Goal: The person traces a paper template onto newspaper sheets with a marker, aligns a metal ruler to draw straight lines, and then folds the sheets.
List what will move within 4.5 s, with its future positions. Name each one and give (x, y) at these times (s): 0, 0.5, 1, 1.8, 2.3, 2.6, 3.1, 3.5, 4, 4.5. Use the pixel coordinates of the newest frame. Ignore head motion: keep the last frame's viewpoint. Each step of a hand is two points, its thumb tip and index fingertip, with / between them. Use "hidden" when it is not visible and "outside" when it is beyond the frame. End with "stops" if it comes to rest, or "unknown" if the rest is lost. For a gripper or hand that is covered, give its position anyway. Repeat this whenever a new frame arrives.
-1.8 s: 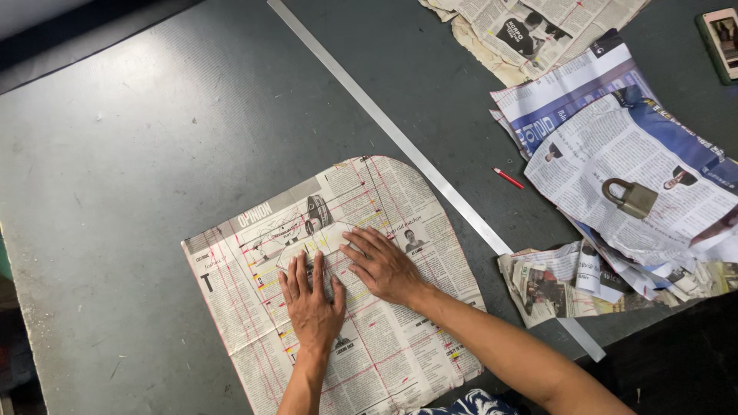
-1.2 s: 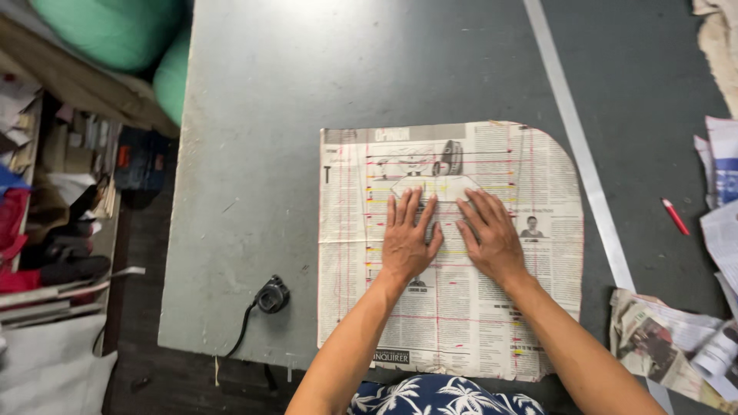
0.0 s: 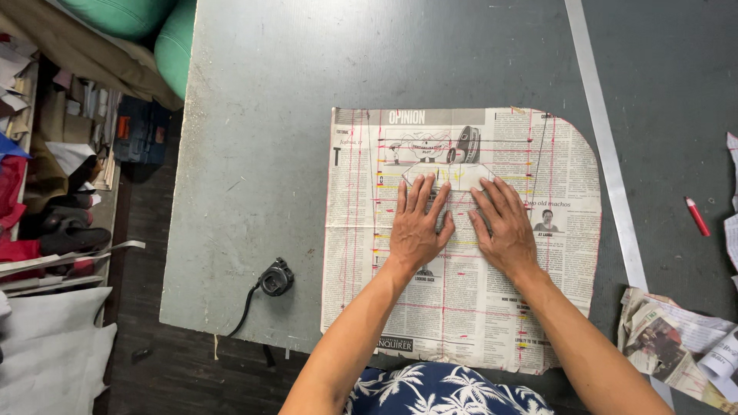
newspaper pattern sheet with colored lines: (459, 239) (459, 239) (462, 236) (420, 201) (418, 191) (422, 192) (430, 187) stops
small pointed paper template: (450, 178) (450, 176) (447, 179) (441, 151) (457, 152) (468, 167) (474, 172) stops
left hand: (449, 216)/(447, 182) (450, 214)/(448, 182) (451, 215)/(447, 183) (424, 184)/(436, 154) (437, 179)/(451, 156) (466, 189)/(462, 172) (474, 195)/(469, 169) (479, 201)/(470, 170) (477, 204)/(469, 173) (480, 204)/(484, 170)
right hand: (471, 216)/(474, 189) (471, 215)/(474, 189) (468, 205)/(465, 179) (501, 205)/(502, 175) (488, 248)/(495, 216) (477, 274)/(485, 242) (481, 280)/(486, 248) (480, 281)/(487, 250) (579, 241)/(591, 219) (680, 222)/(687, 207)

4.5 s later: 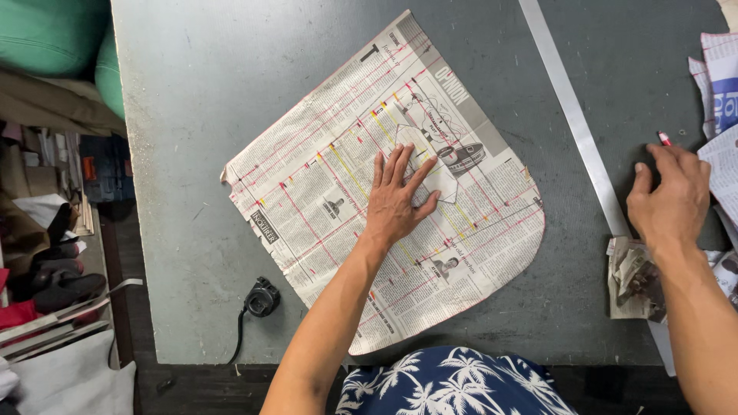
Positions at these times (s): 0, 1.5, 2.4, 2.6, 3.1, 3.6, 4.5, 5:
small pointed paper template: (428, 164) (426, 161) (426, 160) (426, 160) (423, 159) (420, 158) (409, 145) (409, 144)
red marker pencil: (668, 143) (515, 195) (509, 193) (509, 193) (510, 190) (495, 153) (411, 105) (402, 106)
left hand: (438, 195)/(435, 158) (436, 192)/(433, 155) (439, 191)/(433, 155) (438, 191)/(433, 155) (436, 192)/(401, 138) (433, 189)/(415, 147) (421, 177)/(403, 134) (421, 177)/(404, 136)
right hand: (646, 175)/(651, 159) (505, 193)/(505, 178) (503, 193)/(498, 180) (504, 194)/(500, 180) (504, 194)/(499, 181) (485, 157)/(479, 140) (396, 103)/(390, 100) (385, 105)/(377, 101)

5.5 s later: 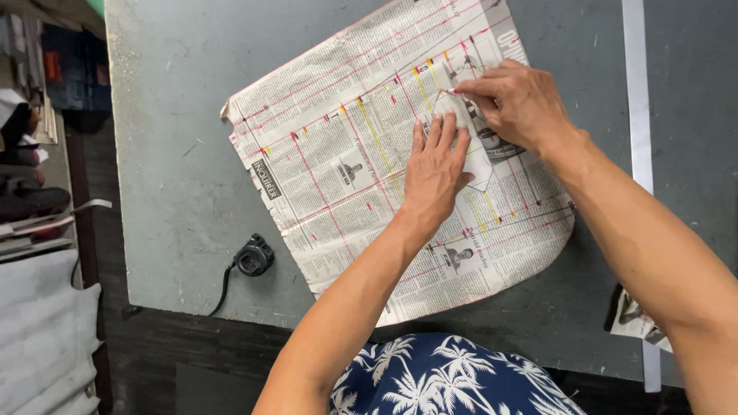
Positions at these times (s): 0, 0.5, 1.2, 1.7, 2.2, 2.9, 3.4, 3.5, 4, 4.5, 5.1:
small pointed paper template: (467, 139) (465, 146) (463, 155) (465, 155) (455, 137) (432, 140) (428, 141) (427, 140) (427, 133) (425, 116) (448, 133)
red marker pencil: (461, 92) (484, 132) (502, 200) (493, 219) (486, 127) (402, 105) (401, 105) (402, 104) (406, 114) hidden hidden
left hand: (469, 179)/(462, 128) (466, 185)/(462, 134) (464, 192)/(459, 143) (465, 191)/(460, 143) (468, 165)/(456, 136) (457, 171)/(455, 128) (451, 175)/(449, 130) (450, 177)/(450, 130) (453, 180)/(457, 141) (448, 155)/(440, 121) (474, 143)/(460, 120)
right hand: (475, 97)/(458, 89) (490, 140)/(480, 129) (501, 211)/(498, 198) (494, 231)/(491, 214) (495, 134)/(490, 121) (408, 105)/(407, 100) (405, 107)/(405, 102) (404, 109)/(408, 103) (403, 120)/(408, 114) (411, 93)/(408, 88) (457, 207)/(459, 198)

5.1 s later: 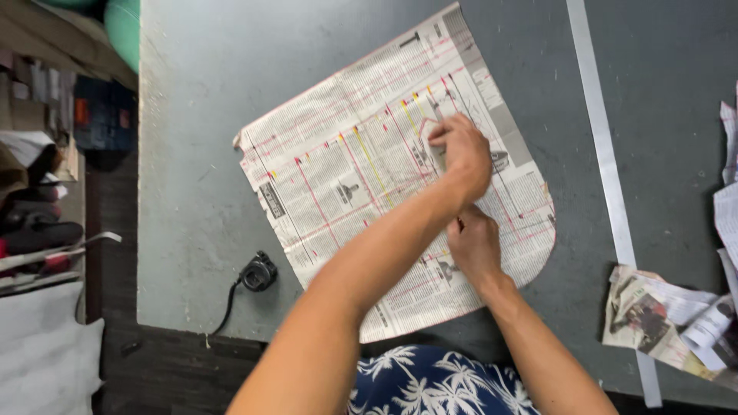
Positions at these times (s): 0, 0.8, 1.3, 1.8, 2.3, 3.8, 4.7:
newspaper pattern sheet with colored lines: (401, 178) (401, 178) (401, 178) (401, 178) (401, 178) (393, 191) (407, 177)
small pointed paper template: (437, 146) (420, 133) (423, 140) (430, 140) (430, 139) (485, 172) (583, 205)
red marker pencil: hidden hidden (453, 206) (456, 208) (473, 208) (512, 181) (590, 270)
left hand: (461, 155)/(447, 135) (443, 154)/(434, 129) (451, 140)/(440, 124) (451, 145)/(443, 126) (449, 145)/(443, 126) (367, 244)/(347, 200) (302, 281)/(266, 260)
right hand: (448, 212)/(450, 205) (413, 157)/(413, 139) (456, 222)/(454, 204) (459, 219)/(459, 200) (480, 220)/(476, 204) (484, 202)/(505, 174) (568, 291)/(589, 266)

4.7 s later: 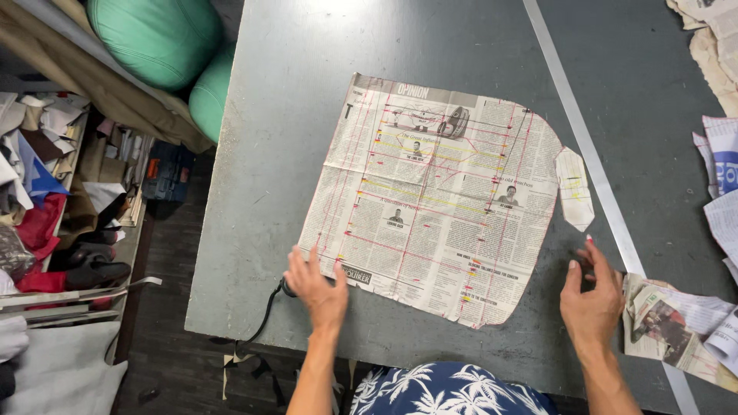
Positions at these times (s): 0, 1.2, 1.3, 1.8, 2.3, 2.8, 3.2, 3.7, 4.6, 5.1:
small pointed paper template: (574, 189) (524, 153) (464, 174) (437, 170) stops
red marker pencil: (589, 244) (559, 165) (498, 174) (460, 171) (455, 179) (454, 181) stops
left hand: (339, 265)/(312, 244) (397, 281)/(379, 243) (399, 278)/(381, 240) (428, 224)/(421, 192) (430, 199)/(424, 169) (430, 201)/(424, 169) (429, 201)/(420, 167) stops
right hand: (573, 265)/(588, 242) (548, 176)/(550, 163) (492, 182)/(489, 173) (457, 193)/(454, 176) (446, 209)/(447, 177) (445, 211)/(446, 181) stops

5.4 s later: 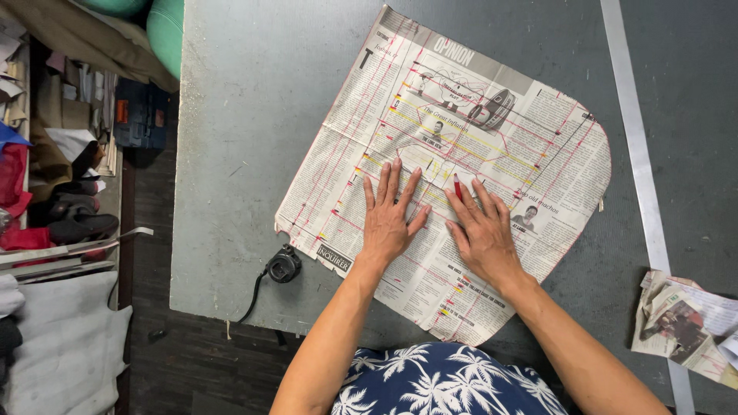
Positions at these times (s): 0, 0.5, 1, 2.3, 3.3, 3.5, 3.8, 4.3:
red marker pencil: (458, 188) (457, 191) (455, 191) (501, 239) (425, 275) (401, 305) (464, 296) (571, 195)
black tape measure with strap: (284, 266) (284, 266) (284, 266) hidden (312, 308) (403, 344) (400, 330) (374, 288)
left hand: (429, 209)/(418, 170) (429, 210)/(418, 171) (429, 210)/(416, 171) (413, 200)/(423, 156) (330, 301)/(299, 276) (423, 352)/(386, 297) (414, 332)/(404, 312) (386, 284)/(381, 280)
right hand: (447, 226)/(448, 190) (447, 227)/(448, 192) (446, 228)/(446, 192) (478, 270)/(493, 237) (428, 301)/(418, 281) (412, 330)/(404, 316) (470, 325)/(455, 297) (563, 216)/(566, 194)

